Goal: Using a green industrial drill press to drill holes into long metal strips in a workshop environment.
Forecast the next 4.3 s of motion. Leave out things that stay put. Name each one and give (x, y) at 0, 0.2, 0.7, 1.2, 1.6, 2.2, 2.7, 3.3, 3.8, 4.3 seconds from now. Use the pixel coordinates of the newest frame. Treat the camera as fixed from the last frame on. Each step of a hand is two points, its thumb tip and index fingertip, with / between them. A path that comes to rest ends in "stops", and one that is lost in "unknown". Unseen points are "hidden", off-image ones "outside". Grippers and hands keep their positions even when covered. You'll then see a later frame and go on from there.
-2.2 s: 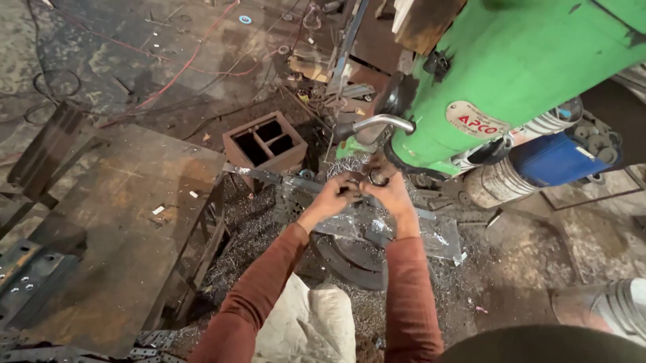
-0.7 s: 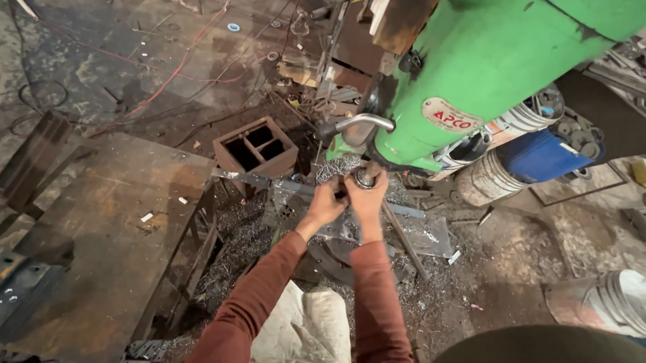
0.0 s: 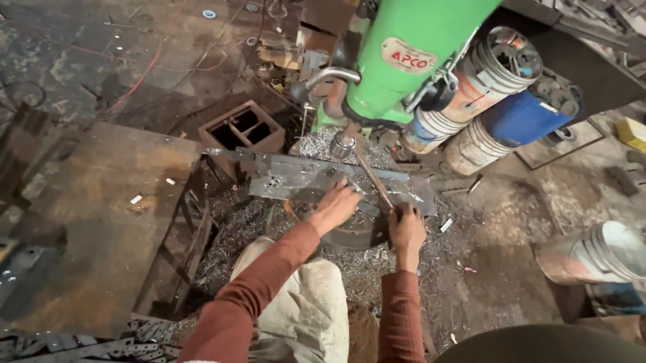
rusty metal rod: (378, 187) (386, 182) (414, 244) (415, 247) (418, 253) (446, 245) (429, 259) (415, 244) (410, 241) (437, 277)
flat steel drift wedge: hidden hidden (389, 189) (390, 202) (388, 197) (386, 191) (383, 185) (382, 183) (382, 181) (377, 182)
left hand: (353, 207)/(361, 197) (352, 202)/(358, 200) (389, 201)/(389, 189) (394, 175)/(406, 165) (385, 166)/(394, 157) (378, 171)/(384, 170) (371, 177)/(377, 176) (369, 172)/(379, 172) (370, 176)/(376, 176) (366, 178)/(373, 175)
right hand: (392, 210)/(401, 205) (400, 212)/(404, 208) (398, 281)/(388, 279) (400, 290)/(391, 286) (405, 293)/(396, 288) (419, 273)/(412, 265) (442, 252)/(417, 258) (405, 252)/(390, 256) (399, 248)/(383, 251) (457, 296)/(430, 274)

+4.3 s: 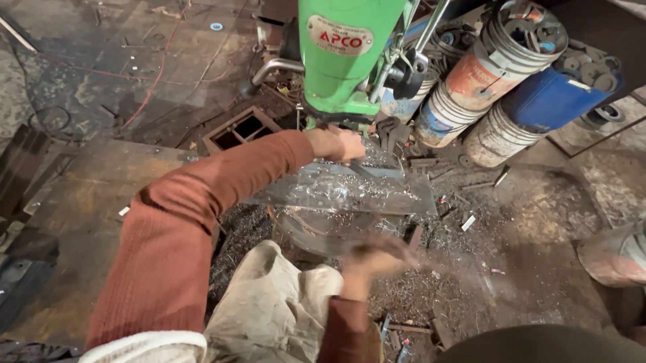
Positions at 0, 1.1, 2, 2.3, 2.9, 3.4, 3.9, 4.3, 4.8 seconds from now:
rusty metal rod: (409, 256) (373, 220) (363, 231) (370, 218) (375, 228) (418, 251) (374, 227) (372, 227) (361, 200)
left hand: (346, 164)/(354, 161) (346, 159)/(354, 159) (342, 159)/(346, 159) (349, 151)/(358, 155) (347, 154)/(350, 151) (346, 157)/(350, 158) (346, 149)/(349, 150) (344, 154)/(352, 155) (345, 156)/(349, 158)
right hand: (431, 275)/(401, 253) (366, 233)/(351, 236) (379, 220)/(363, 225) (368, 226)/(351, 232) (374, 234)/(356, 239) (411, 245)/(385, 242) (375, 234)/(356, 237) (370, 232)/(353, 236) (360, 207)/(346, 217)

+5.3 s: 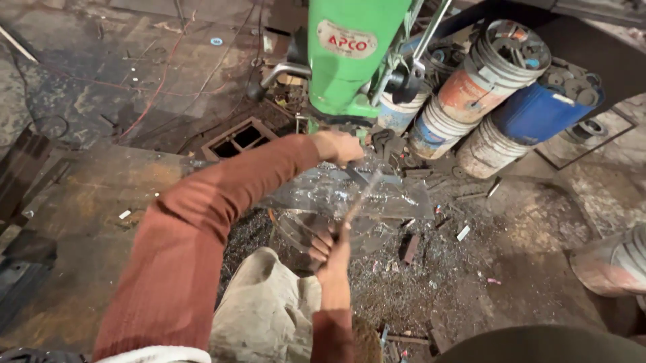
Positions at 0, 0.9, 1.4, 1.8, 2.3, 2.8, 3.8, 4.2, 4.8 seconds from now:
rusty metal rod: (350, 215) (364, 220) (399, 246) (366, 214) (377, 235) (357, 200) (365, 232) (381, 244) (368, 236)
right hand: (348, 223)/(332, 233) (364, 221)/(346, 229) (410, 245)/(382, 254) (362, 217)/(344, 225) (374, 240)/(356, 243) (358, 211)/(346, 224) (365, 234)/(347, 236) (403, 233)/(383, 245) (358, 233)/(345, 240)

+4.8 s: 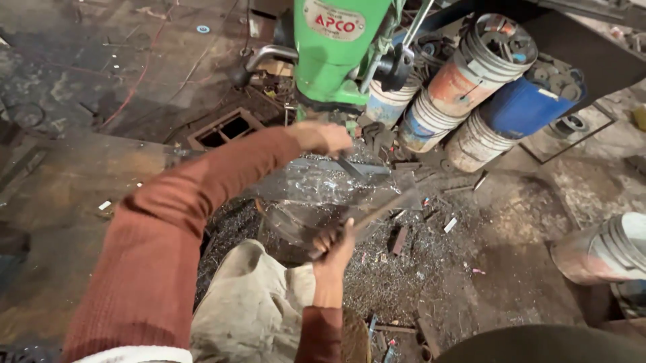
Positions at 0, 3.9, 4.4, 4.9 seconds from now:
chrome drill press feed lever: (417, 21) hidden (434, 22) (413, 19)
left hand: (334, 154)/(339, 158) (224, 72)/(217, 44) unknown
right hand: (352, 221)/(339, 228) (415, 274)/(416, 269) outside outside

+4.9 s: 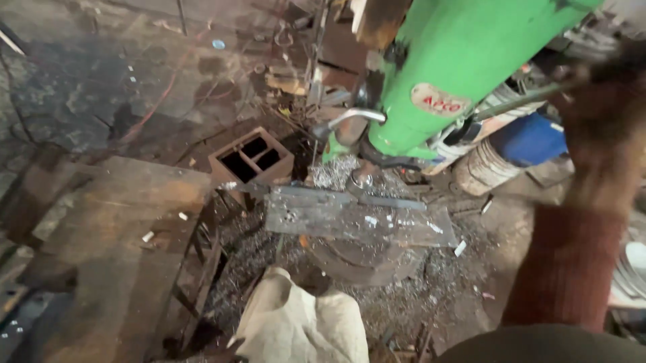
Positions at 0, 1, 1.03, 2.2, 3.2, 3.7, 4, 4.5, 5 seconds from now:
chrome drill press feed lever: (525, 99) (445, 172) (444, 171) (438, 166) stops
left hand: (241, 356)/(249, 336) (372, 312)/(383, 290) (376, 301)/(385, 275) (418, 167)/(405, 167) (412, 167)/(408, 165) (410, 173)/(412, 154) (413, 185)/(409, 153) (415, 174)/(408, 162) (415, 168)/(405, 168)
right hand: outside/(611, 64) (430, 178)/(431, 173) (430, 177)/(431, 173) (426, 177)/(426, 173) (407, 181)/(431, 171) (407, 173)/(436, 169) (405, 177)/(433, 179) (410, 174)/(436, 178) (407, 176)/(438, 174)

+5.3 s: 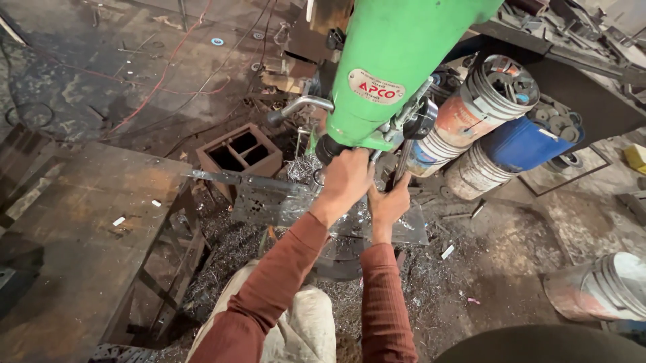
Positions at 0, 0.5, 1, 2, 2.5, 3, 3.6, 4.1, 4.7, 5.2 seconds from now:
left hand: (373, 165)/(366, 162) (367, 166)/(367, 147) (377, 166)/(364, 148) (363, 175)/(357, 149) (365, 187)/(367, 183) (374, 192)/(380, 190) (374, 195)/(383, 196) (372, 199)/(381, 201) (379, 202)/(387, 205) (388, 197)/(390, 192)
right hand: (369, 174)/(403, 171) (368, 173)/(398, 170) (368, 175)/(396, 174) (367, 178)/(401, 174) (371, 177)/(400, 173) (376, 182)/(408, 172) (372, 183)/(403, 178) (381, 177)/(401, 180) (379, 179)/(402, 178) (385, 180)/(402, 177)

